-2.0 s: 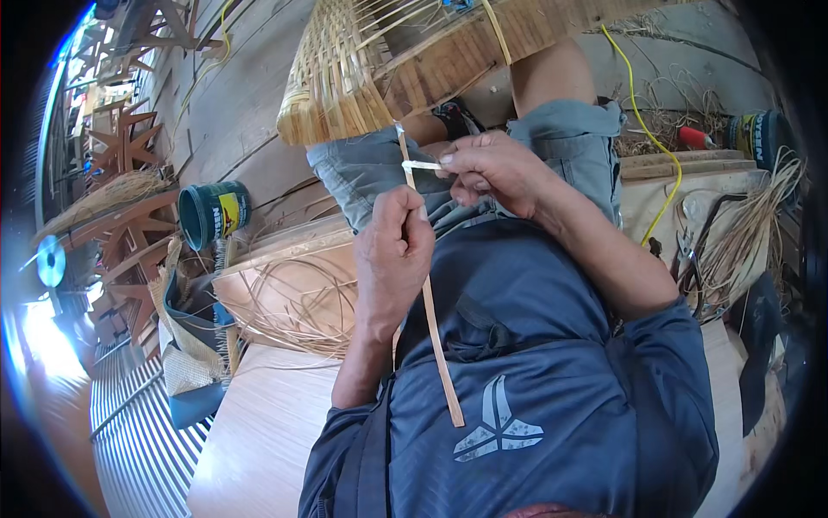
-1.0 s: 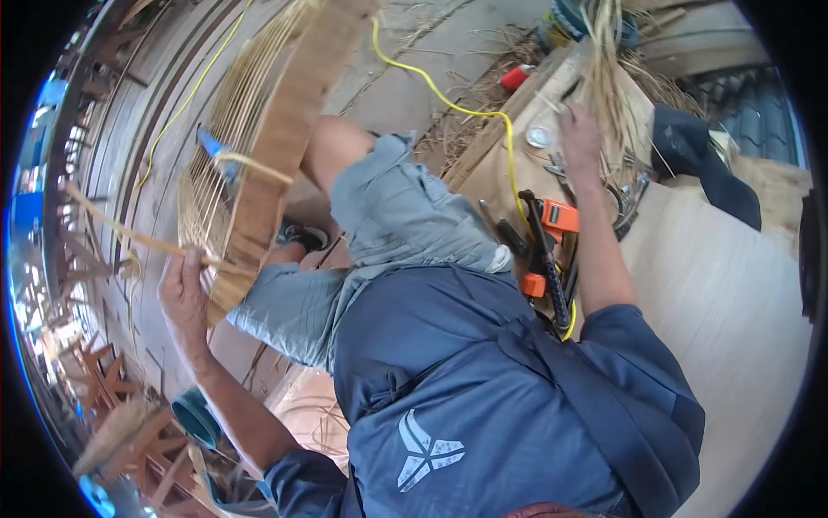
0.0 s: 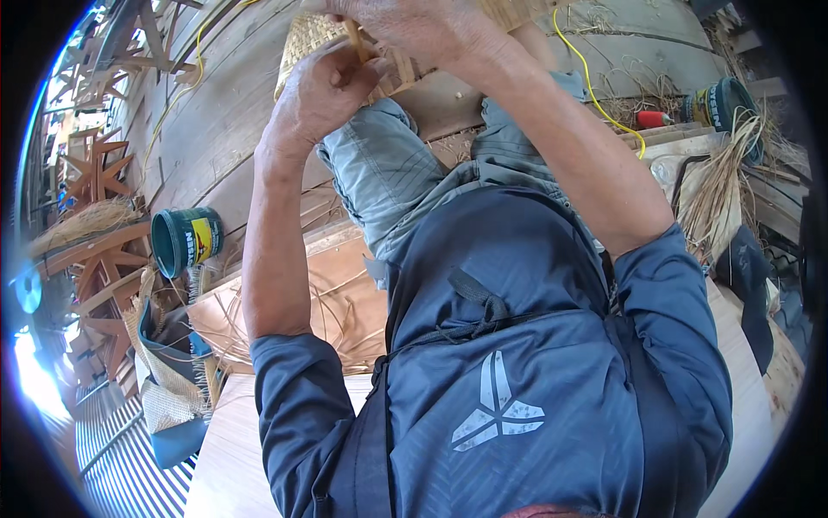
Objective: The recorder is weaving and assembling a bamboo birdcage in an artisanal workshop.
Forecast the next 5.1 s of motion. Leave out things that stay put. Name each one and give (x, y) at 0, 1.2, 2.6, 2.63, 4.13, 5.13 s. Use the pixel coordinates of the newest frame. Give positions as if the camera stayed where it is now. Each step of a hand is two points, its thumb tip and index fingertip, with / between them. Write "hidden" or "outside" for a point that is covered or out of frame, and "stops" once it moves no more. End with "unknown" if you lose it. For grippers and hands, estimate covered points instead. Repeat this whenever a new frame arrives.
woven bamboo panel on wooden frame: (388, 62) (399, 63) (460, 26) (459, 24) (444, 27) (437, 51)
short bamboo strip: (354, 36) hidden (472, 9) (470, 9) (449, 37) (428, 56)
left hand: (377, 63)/(364, 70) (378, 36)/(362, 43) (447, 38)/(459, 32) (449, 37)/(461, 26) (441, 34)/(442, 37) (373, 22)/(369, 30)
right hand: outside (344, 6)/(347, 19) (469, 73)/(443, 49) (471, 73)/(442, 49) (476, 79)/(433, 50) (457, 62)/(449, 45)

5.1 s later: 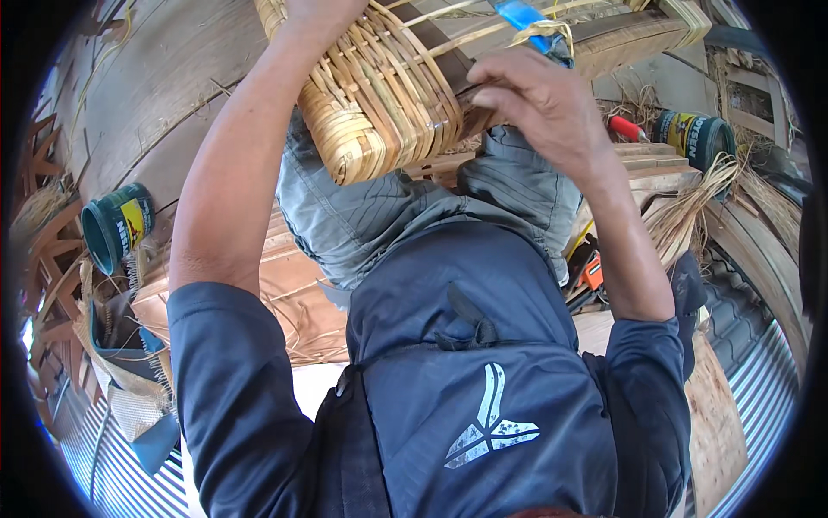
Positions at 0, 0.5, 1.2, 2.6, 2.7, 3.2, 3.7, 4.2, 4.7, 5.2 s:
woven bamboo panel on wooden frame: (433, 45) (434, 59) (437, 61) (428, 37) (419, 31) (426, 46) (435, 56) stops
short bamboo strip: (424, 58) (453, 60) (443, 50) (416, 51) (404, 47) (427, 58) (441, 60) (442, 58) (447, 65) (451, 64)
orange pneumatic nail gun: (589, 272) (589, 272) (589, 272) (575, 283) (574, 277) (578, 278) (616, 318) (599, 266) (589, 249) (590, 240)
left hand: outside outside outside outside outside outside/(369, 0) outside/(374, 2) outside/(380, 3) stops
right hand: (477, 106)/(471, 74) (453, 19)/(469, 19) (490, 116)/(462, 68) (557, 291)/(583, 292) (553, 291)/(572, 292) (557, 286)/(582, 292) (608, 320)/(605, 322) (570, 310)/(578, 270) (558, 299)/(560, 260) (549, 252)/(554, 229)

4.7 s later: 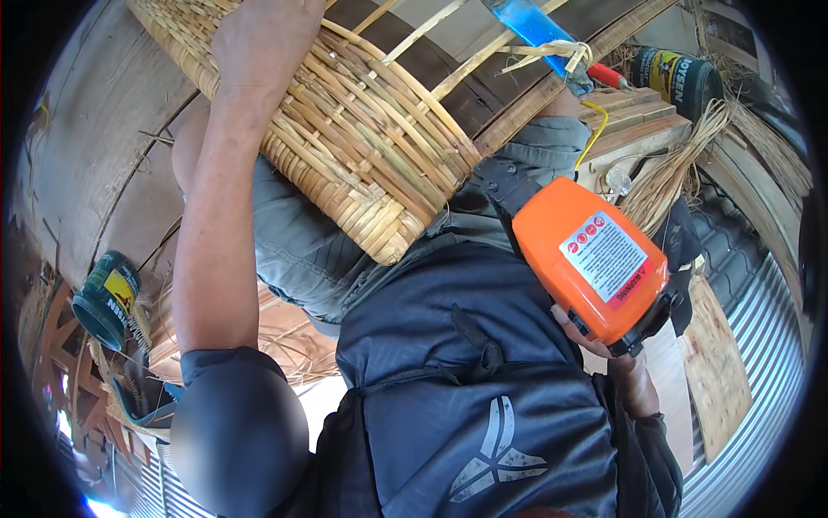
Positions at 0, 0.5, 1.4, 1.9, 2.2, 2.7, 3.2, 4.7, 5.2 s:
woven bamboo panel on wooden frame: (375, 65) (379, 62) (377, 60) (376, 60) (366, 57) (361, 51) (329, 22) (377, 33) (374, 68)
short bamboo strip: (395, 67) (399, 65) (393, 65) (390, 65) (386, 67) (375, 65) hidden hidden hidden
orange pneumatic nail gun: (586, 259) (588, 260) (581, 258) (568, 255) (560, 258) (643, 272) (545, 262) (565, 283) (565, 283)
right hand: (557, 327)/(558, 283) (546, 295)/(550, 261) (552, 324)/(559, 288) (540, 327)/(547, 286) (533, 333)/(543, 300) (621, 295)/(623, 286) (533, 286)/(539, 276) (547, 202)/(549, 202) (653, 208)/(643, 192)

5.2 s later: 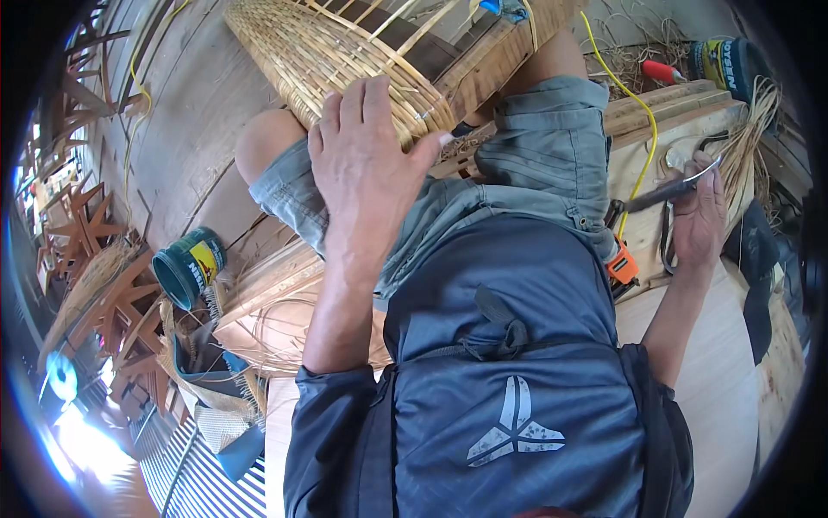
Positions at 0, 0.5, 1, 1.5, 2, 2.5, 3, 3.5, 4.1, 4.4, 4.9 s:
black-handled knife: (666, 192) (541, 193) (506, 146) (499, 137) (476, 118) (507, 120) (501, 136) (495, 135) (498, 142) (484, 166) (602, 118)
left hand: (426, 136)/(386, 85) (503, 187)/(501, 179) (475, 121)/(515, 129) (470, 115)/(510, 119) (466, 111)/(517, 116) (474, 99)/(523, 110) (470, 115)/(509, 130) (467, 112)/(510, 126) (478, 151)/(489, 171) (392, 91)/(369, 100) (425, 81)/(375, 28)
right hand: (700, 168)/(689, 155) (543, 171)/(515, 175) (539, 186)/(511, 121) (536, 149)/(500, 112) (522, 124)/(481, 93) (550, 121)/(506, 96) (542, 181)/(501, 129) (545, 166)/(505, 124) (520, 169)/(509, 125) (506, 169)/(486, 147) (586, 129)/(588, 120)

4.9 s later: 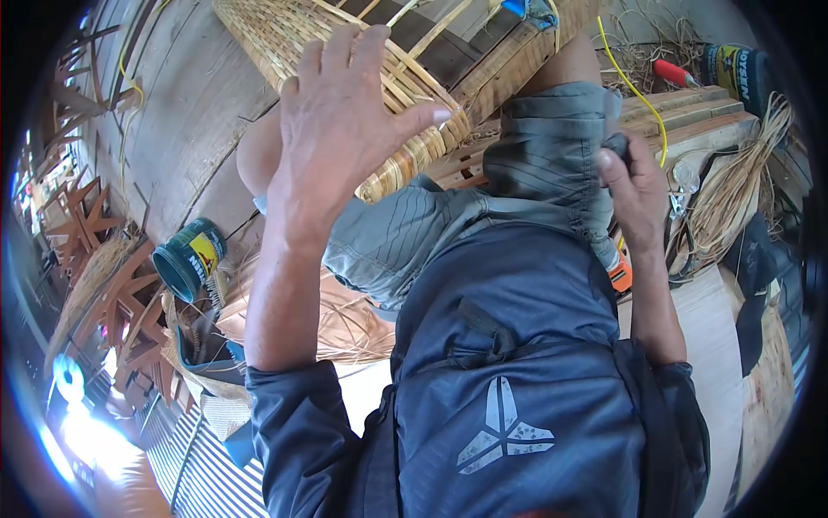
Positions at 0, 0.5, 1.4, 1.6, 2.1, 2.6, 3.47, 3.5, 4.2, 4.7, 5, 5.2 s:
woven bamboo panel on wooden frame: (401, 45) (392, 33) (395, 48) (395, 48) (401, 38) (386, 24) (390, 30) (376, 30) (333, 72) (324, 62) (316, 65) (296, 71)
black-handled knife: (616, 142) (651, 141) (507, 80) (519, 100) (655, 155) (664, 193) stops
left hand: (431, 99)/(376, 37) (419, 97)/(410, 81) (426, 101)/(418, 93) (399, 88)/(391, 83) (449, 175)/(446, 124) (236, 69)/(251, 73) (259, 76)/(276, 70) (254, 86)/(270, 79) (284, 162)/(288, 164) (340, 74)/(337, 75) (346, 103)/(341, 91) (354, 124)/(344, 107)
right hand: (598, 155)/(601, 142) (637, 162)/(633, 142) (505, 133)/(503, 129) (528, 135)/(528, 148) (654, 167)/(649, 170) (618, 148)/(602, 132) (518, 84)/(524, 72) (510, 85)/(515, 77) (496, 28)/(503, 43) (400, 54)/(406, 53) (415, 35)/(421, 40) (409, 35)/(420, 35)

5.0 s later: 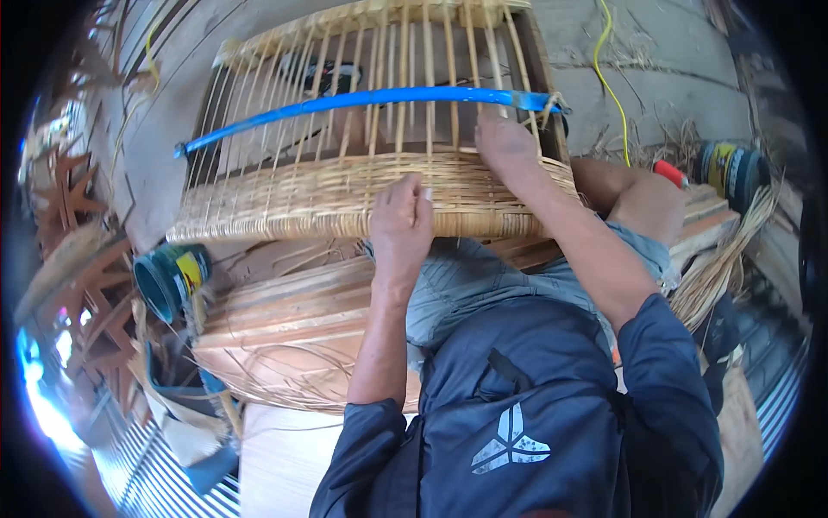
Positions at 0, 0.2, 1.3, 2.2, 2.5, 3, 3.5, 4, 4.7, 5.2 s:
woven bamboo panel on wooden frame: (375, 129) (349, 129) (423, 128) (454, 123) (453, 121) (441, 118) (440, 124) (450, 129) (434, 125) (434, 125)
long bamboo strip: hidden hidden hidden hidden hidden hidden hidden (701, 289) (674, 273) (619, 220)
left hand: (425, 195)/(421, 180) (432, 219)/(425, 201) (465, 232)/(467, 223) (508, 219)/(506, 213) (511, 218)/(508, 212) (510, 216)/(504, 210) (511, 229)/(509, 217) (538, 243)/(537, 234) (630, 282)/(621, 278) (230, 254)/(222, 262)
right hand: (484, 131)/(485, 135) (474, 126)/(481, 127) (627, 188)/(627, 178) (696, 283)/(696, 288) (696, 279)/(695, 284) (667, 265)/(688, 271) (664, 301)/(666, 296) (674, 309)/(667, 306) (685, 279)/(679, 259) (697, 223)/(699, 214)

